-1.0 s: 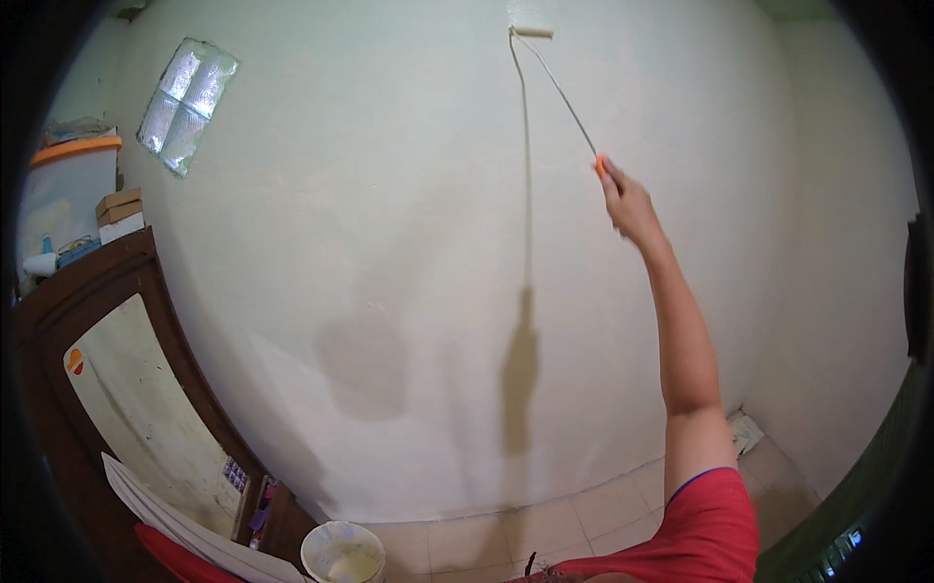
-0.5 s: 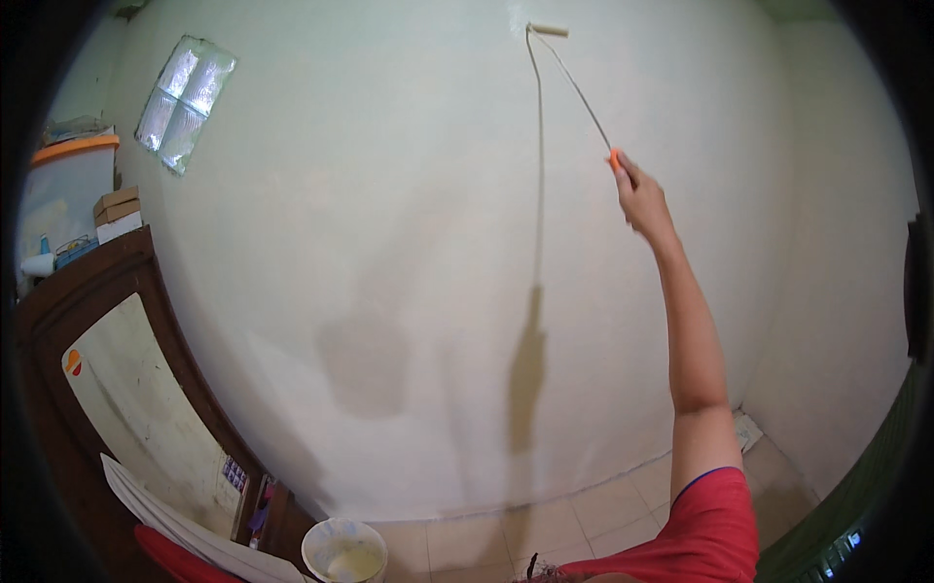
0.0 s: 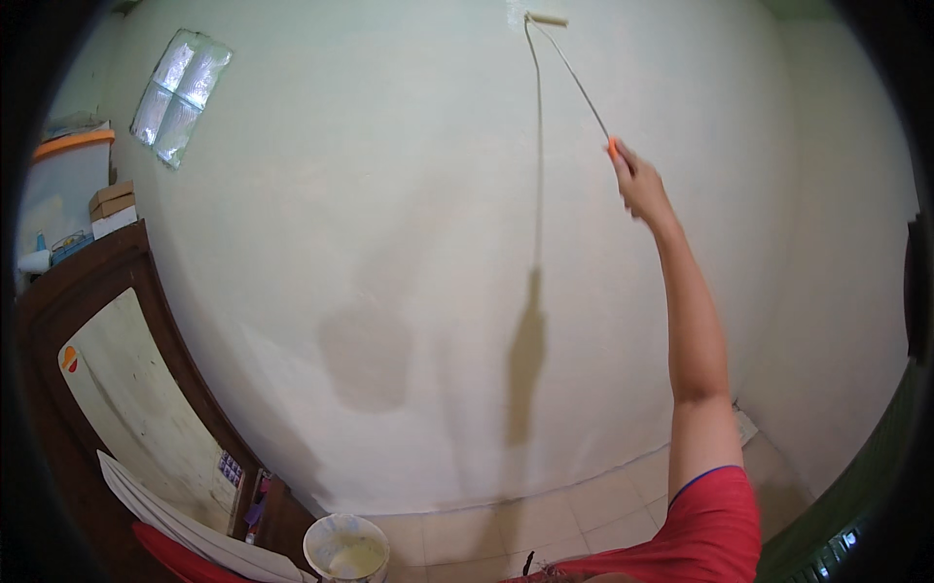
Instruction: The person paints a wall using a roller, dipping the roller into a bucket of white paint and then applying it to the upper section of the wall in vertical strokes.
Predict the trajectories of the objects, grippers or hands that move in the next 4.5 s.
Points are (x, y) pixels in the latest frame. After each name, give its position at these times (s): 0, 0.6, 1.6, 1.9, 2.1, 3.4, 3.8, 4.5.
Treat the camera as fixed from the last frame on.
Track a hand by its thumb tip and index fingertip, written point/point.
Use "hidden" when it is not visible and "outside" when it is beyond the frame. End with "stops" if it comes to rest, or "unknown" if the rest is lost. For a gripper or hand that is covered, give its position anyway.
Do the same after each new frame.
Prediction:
paint roller with orange handle: (576, 80) (542, 82) (526, 88) (502, 21) (508, 46) (502, 120) (472, 20) (500, 256)
white paint bucket: (346, 549) (352, 545) (355, 554) (352, 558) (355, 558) (353, 562) (348, 567) (332, 581)
left hand: (334, 579)/(338, 577) (336, 577)/(341, 572) (341, 578)/(344, 570) outside/(342, 578) outside/(345, 579) outside/(344, 582) outside outside
right hand: (618, 152)/(616, 149) (589, 165)/(588, 151) (573, 178)/(573, 161) (540, 79)/(542, 76) (544, 116)/(547, 106) (541, 228)/(545, 198) (508, 86)/(514, 78) (536, 378)/(541, 347)

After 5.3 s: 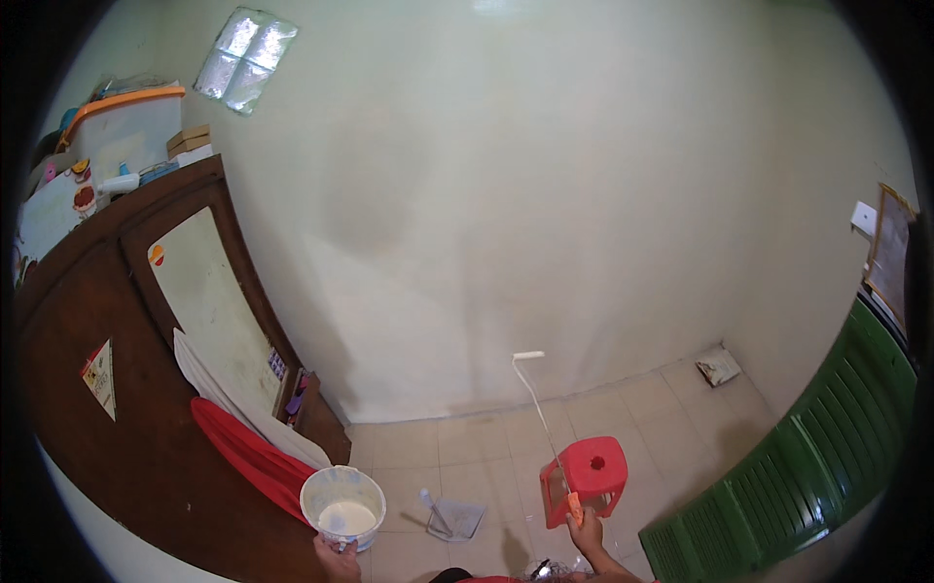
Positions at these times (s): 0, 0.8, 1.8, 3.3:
paint roller with orange handle: (547, 431) (545, 509) outside outside
white paint bucket: (343, 509) (362, 543) outside outside
left hand: (344, 539)/(327, 526) (335, 548)/(348, 546) outside outside
right hand: (567, 513)/(580, 511) outside outside outside

